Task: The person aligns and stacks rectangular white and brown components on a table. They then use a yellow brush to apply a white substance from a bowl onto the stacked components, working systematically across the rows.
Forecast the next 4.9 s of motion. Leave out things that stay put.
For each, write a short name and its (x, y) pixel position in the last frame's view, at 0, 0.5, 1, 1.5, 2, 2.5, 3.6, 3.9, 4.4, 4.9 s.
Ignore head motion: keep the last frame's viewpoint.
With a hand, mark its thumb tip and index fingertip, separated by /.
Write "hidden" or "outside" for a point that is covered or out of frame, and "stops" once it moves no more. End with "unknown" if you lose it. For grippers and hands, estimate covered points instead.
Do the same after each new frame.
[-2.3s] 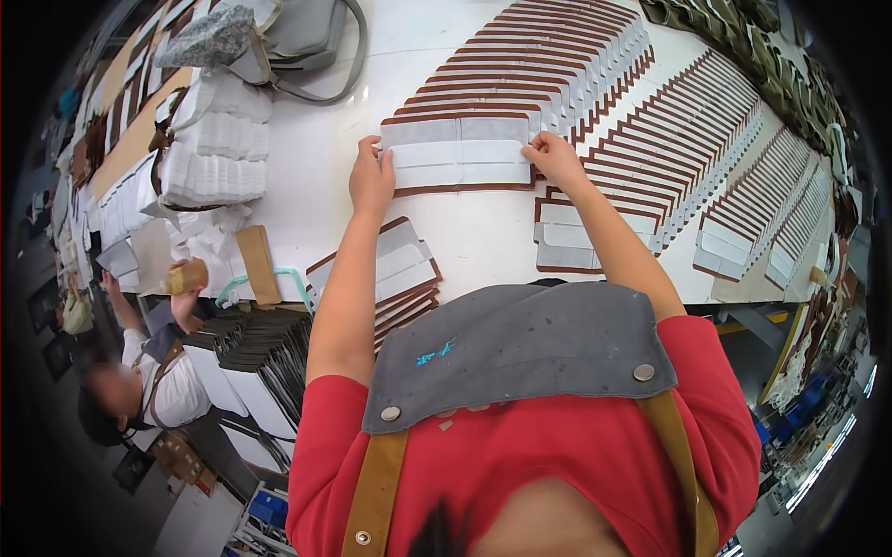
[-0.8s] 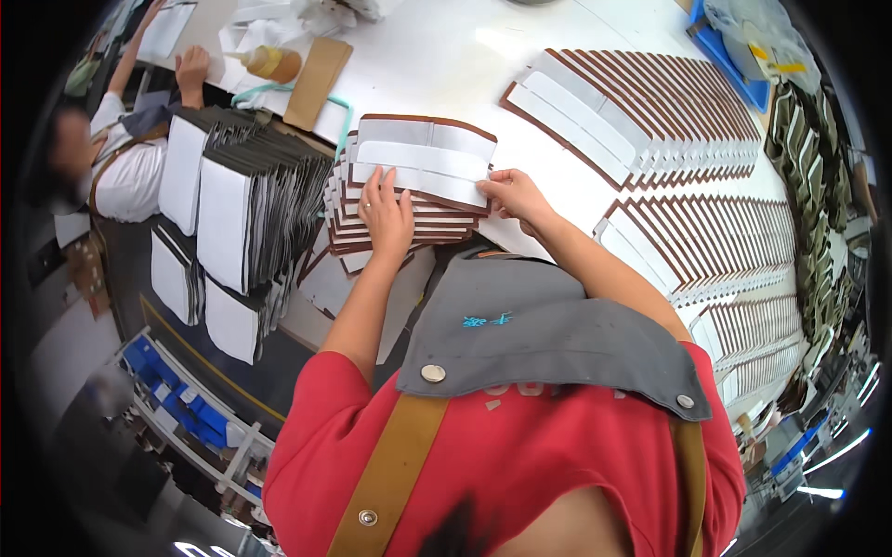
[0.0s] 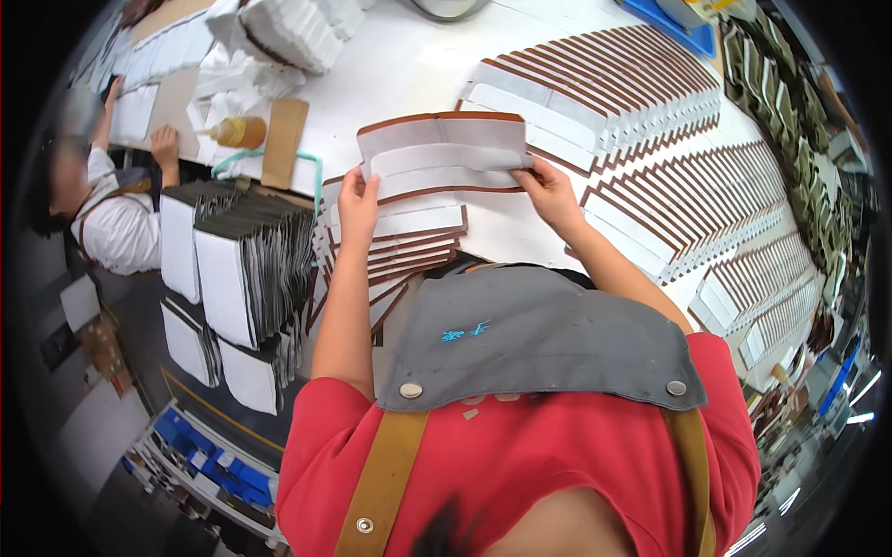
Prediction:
white panel with brown edges: (443, 155) (524, 123) (522, 123) stops
bunch of white panels with brown edges: (415, 220) (415, 220) (415, 220) (390, 204) (384, 196) (466, 190) (493, 140) (441, 223) (442, 222) (450, 223)
left hand: (376, 175)/(369, 165) (452, 105)/(445, 92) (448, 107)/(448, 97) (400, 288)/(407, 293) (392, 269)/(407, 261) (411, 265)/(422, 275) (385, 237)/(390, 229) (371, 224)/(383, 223) (382, 226)/(386, 223) (388, 227)/(389, 226)
right hand: (514, 172)/(511, 165) (580, 152)/(583, 162) (582, 149)/(592, 165) (472, 212)/(474, 208) (452, 189)/(457, 188) (533, 189)/(526, 187) (570, 172)/(565, 166) (505, 212)/(500, 210) (520, 244)/(519, 245) (529, 249)/(528, 251)

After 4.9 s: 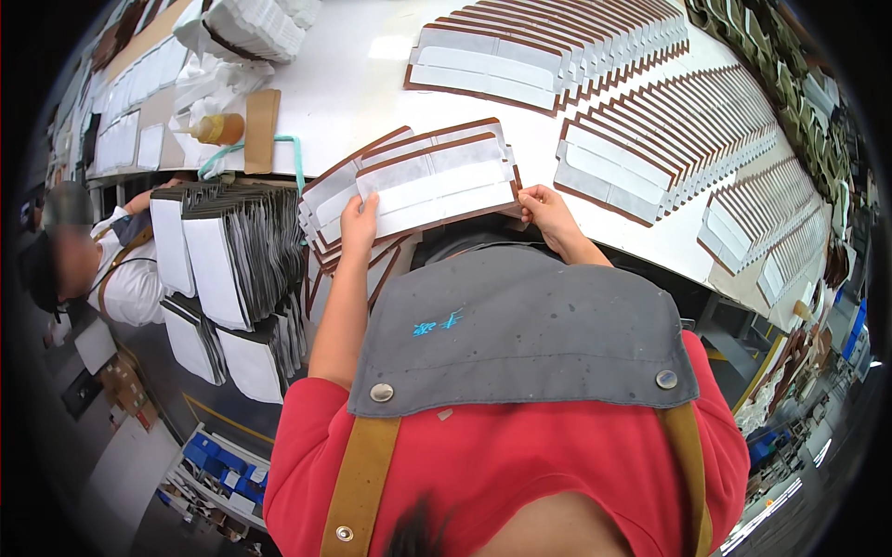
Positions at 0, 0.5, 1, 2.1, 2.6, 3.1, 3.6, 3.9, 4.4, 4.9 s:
bunch of white panels with brown edges: (435, 181) (426, 182) (424, 182) (422, 182) (424, 182) (424, 183) (420, 176) (422, 171) (464, 88) (464, 87)
left hand: (373, 195)/(375, 196) (364, 192)/(361, 192) (363, 191)/(358, 192) (360, 195)/(353, 196) (362, 194)/(358, 197) (364, 193)/(359, 198) (361, 185)/(358, 181) (356, 174)/(353, 171) (403, 76)/(397, 74) (404, 71)/(390, 58)
right hand: (518, 194)/(519, 197) (598, 247)/(603, 256) (561, 191)/(561, 189) (539, 201)/(554, 201) (483, 156)/(492, 141) (483, 151)/(498, 125) (489, 151)/(497, 132) (485, 145)/(487, 133) (545, 71)/(544, 69) (543, 67)/(548, 68)

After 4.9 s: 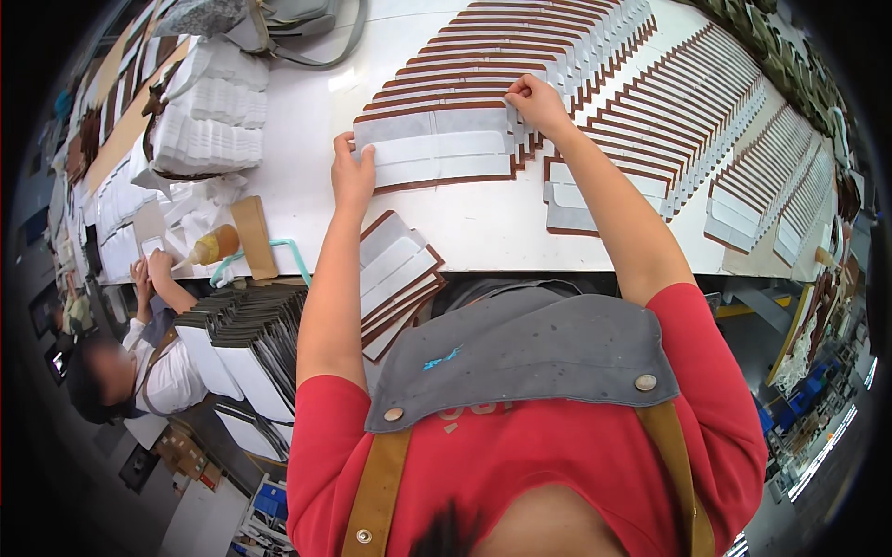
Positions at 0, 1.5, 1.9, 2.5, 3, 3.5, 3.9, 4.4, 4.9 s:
bunch of white panels with brown edges: (433, 146) (430, 128) stops
bunch of white panels with brown edges: (393, 258) (372, 280) (423, 249) (432, 239) (448, 233) (458, 218) (427, 254) (419, 266) (419, 264)
left hand: (369, 146)/(351, 135) (380, 326)/(389, 307) (366, 342)/(363, 340) (377, 304)/(369, 298) (363, 302)/(346, 302) (395, 273)/(388, 265) (361, 284)/(383, 277) (377, 285)/(376, 287) (378, 283)/(374, 290)
right hand: (508, 98)/(513, 95) (421, 236)/(423, 228) (489, 209)/(487, 204) (503, 207)/(498, 206) (517, 196)/(513, 201) (542, 199)/(529, 191) (507, 214)/(503, 218) (479, 224)/(495, 225) (486, 212)/(501, 205)

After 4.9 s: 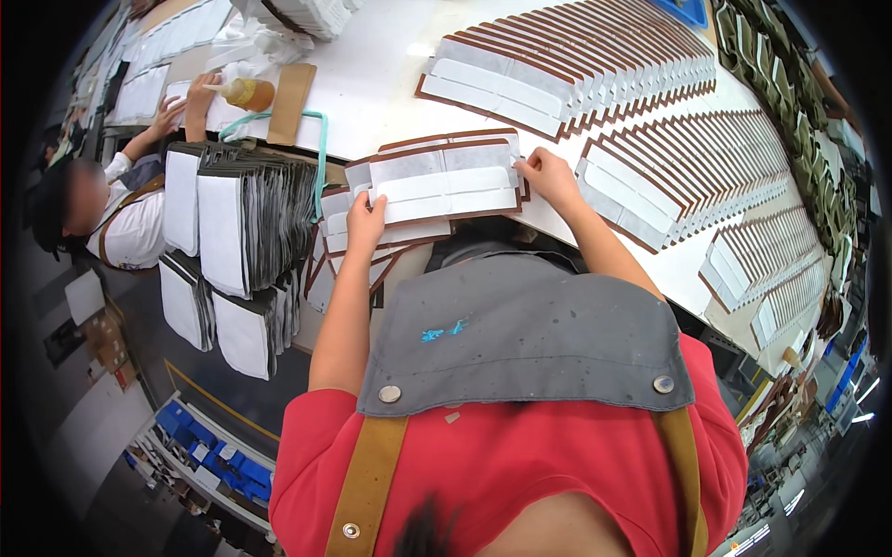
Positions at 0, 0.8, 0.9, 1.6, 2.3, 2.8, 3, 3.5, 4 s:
bunch of white panels with brown edges: (443, 178) (469, 116) (479, 99) (482, 91) (481, 91) (475, 88) (475, 88) (475, 88) hidden
white panel with brown edges: hidden (421, 191) (421, 191) (421, 191) (421, 191) (416, 188) (414, 185) (427, 149) (463, 106)
left hand: (383, 197)/(375, 205) (393, 134)/(387, 128) (402, 110)/(395, 104) (410, 93)/(401, 87) (414, 95)/(404, 82) (360, 178)/(341, 161) (354, 219)/(333, 208) (357, 169)/(351, 160) (394, 106)/(383, 89)
right hand: (517, 168)/(531, 171) (545, 124)/(548, 119) (553, 116)/(554, 114) (551, 114)/(563, 109) (564, 91)/(571, 94) (512, 158)/(511, 161) (481, 171)/(486, 164) (505, 144)/(504, 143) (532, 121)/(542, 113)

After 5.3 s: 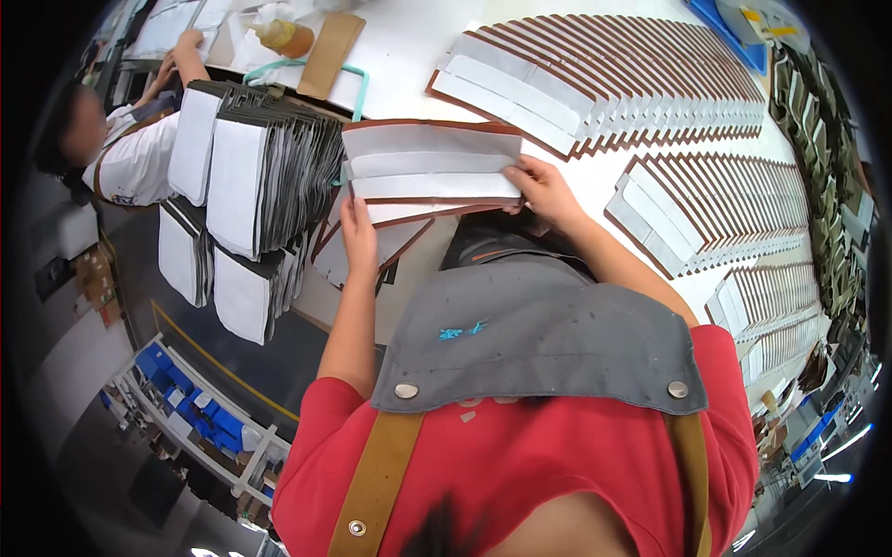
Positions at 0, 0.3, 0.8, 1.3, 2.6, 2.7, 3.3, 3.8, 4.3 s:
bunch of white panels with brown edges: (432, 162) (502, 125) (611, 66) (481, 130) (476, 130) (474, 130) (476, 138) (479, 137) (484, 113)
left hand: (360, 199)/(356, 192) (403, 159)/(398, 139) (409, 143)/(404, 125) (416, 142)/(413, 130) (408, 144)/(403, 135) (407, 145)/(402, 137) (412, 160)/(409, 152) (404, 151)/(400, 146) (401, 115)/(398, 106)
right hand: (507, 170)/(496, 173) (583, 139)/(576, 146) (679, 122)/(663, 111) (569, 153)/(560, 161) (566, 176)/(568, 174) (557, 158)/(560, 157) (541, 132)/(559, 120) (547, 127)/(563, 110) (567, 114)/(572, 121)

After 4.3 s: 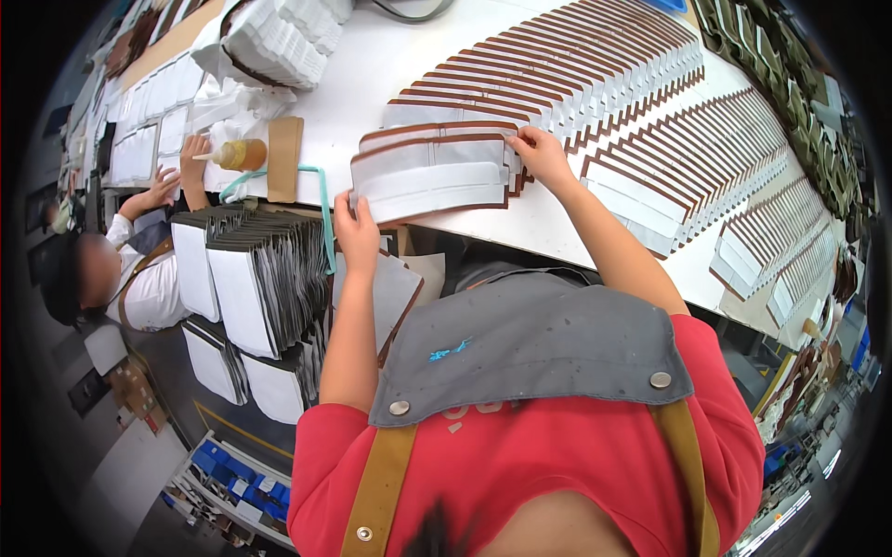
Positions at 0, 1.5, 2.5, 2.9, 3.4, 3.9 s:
bunch of white panels with brown edges: (429, 174) (431, 162) (431, 151) stops
left hand: (361, 199)/(356, 191) (359, 163)/(349, 151) (447, 144)/(442, 116) (476, 143)/(468, 114) (460, 158)/(453, 128) unknown
right hand: (508, 142)/(516, 145) (506, 140)/(518, 136) (502, 138)/(506, 139) (567, 110)/(570, 112) outside outside

